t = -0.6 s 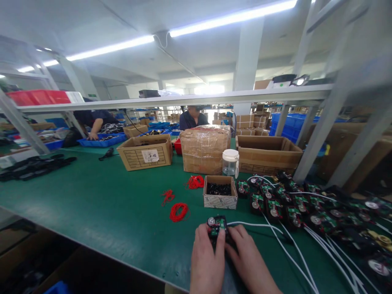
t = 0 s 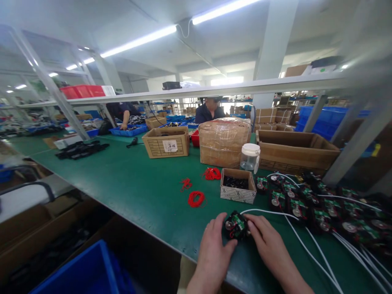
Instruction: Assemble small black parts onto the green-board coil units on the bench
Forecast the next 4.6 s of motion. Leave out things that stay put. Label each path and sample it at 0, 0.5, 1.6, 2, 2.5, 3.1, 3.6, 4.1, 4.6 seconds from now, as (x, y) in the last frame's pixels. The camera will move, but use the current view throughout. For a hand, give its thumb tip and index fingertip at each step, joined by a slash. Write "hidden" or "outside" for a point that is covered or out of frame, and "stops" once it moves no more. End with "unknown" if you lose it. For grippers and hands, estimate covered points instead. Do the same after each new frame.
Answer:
black coil unit with green board and white cable: (236, 226) (239, 228) (244, 228) (246, 224) (245, 222) (246, 218) stops
thin red band: hidden hidden (222, 207) (233, 219) (236, 226) (241, 231) (240, 230) (240, 224) (240, 219)
left hand: (230, 244)/(228, 219) (206, 215)/(212, 210) (215, 197)/(216, 201) (230, 218)/(229, 221) (233, 221)/(230, 226) (240, 227)/(239, 228) (238, 232)/(240, 235) (233, 223)/(236, 226) (233, 216)/(236, 219)
right hand: (249, 224)/(241, 218) (251, 224)/(249, 213) (255, 225)/(249, 217) (249, 221)/(243, 212) (243, 233)/(237, 211) (244, 235)/(242, 236) (242, 239)/(239, 234) (246, 231)/(243, 231) (246, 224)/(244, 228)

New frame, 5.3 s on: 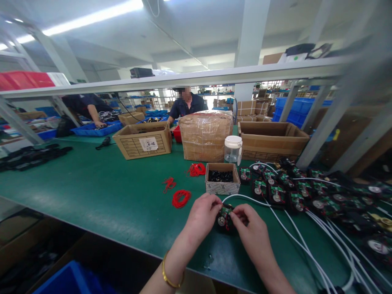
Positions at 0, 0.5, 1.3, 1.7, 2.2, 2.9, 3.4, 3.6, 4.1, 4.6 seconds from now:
black coil unit with green board and white cable: (225, 218) (225, 218) (225, 218) (225, 218) (225, 218) (225, 218) (225, 218) (225, 218) (234, 226) (234, 225)
left hand: (218, 205)/(222, 208) (219, 204)/(224, 207) (221, 209)/(226, 208) (222, 209)/(227, 208) (225, 208)/(227, 210) (225, 208)/(226, 211) (222, 211)/(226, 209) (222, 213)/(226, 209) (222, 229)/(225, 208) (224, 234)/(224, 208)
right hand: (233, 212)/(232, 216) (233, 210)/(234, 214) (235, 211)/(234, 210) (241, 210)/(238, 210) (237, 209)/(236, 210) (234, 208)/(234, 213) (238, 212)/(234, 210) (238, 214)/(233, 210) (241, 231)/(234, 209) (238, 234)/(234, 209)

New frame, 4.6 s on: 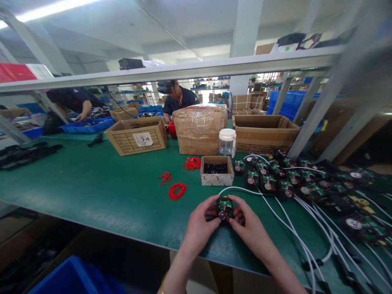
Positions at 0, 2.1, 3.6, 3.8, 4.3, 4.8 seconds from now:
left hand: (218, 221)/(219, 198) (216, 228)/(220, 197) (223, 214)/(220, 198) stops
right hand: (232, 220)/(228, 198) (208, 165)/(211, 160) (233, 212)/(232, 213) (230, 212)/(229, 214) (230, 211)/(231, 214) (230, 209)/(231, 214)

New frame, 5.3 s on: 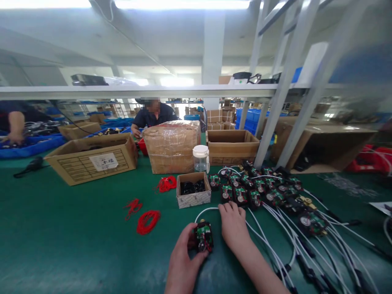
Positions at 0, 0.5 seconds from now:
black coil unit with green board and white cable: (204, 237) (215, 236)
left hand: (202, 251)/(196, 226) (211, 250)/(207, 224)
right hand: (228, 217)/(219, 208) (236, 234)/(232, 239)

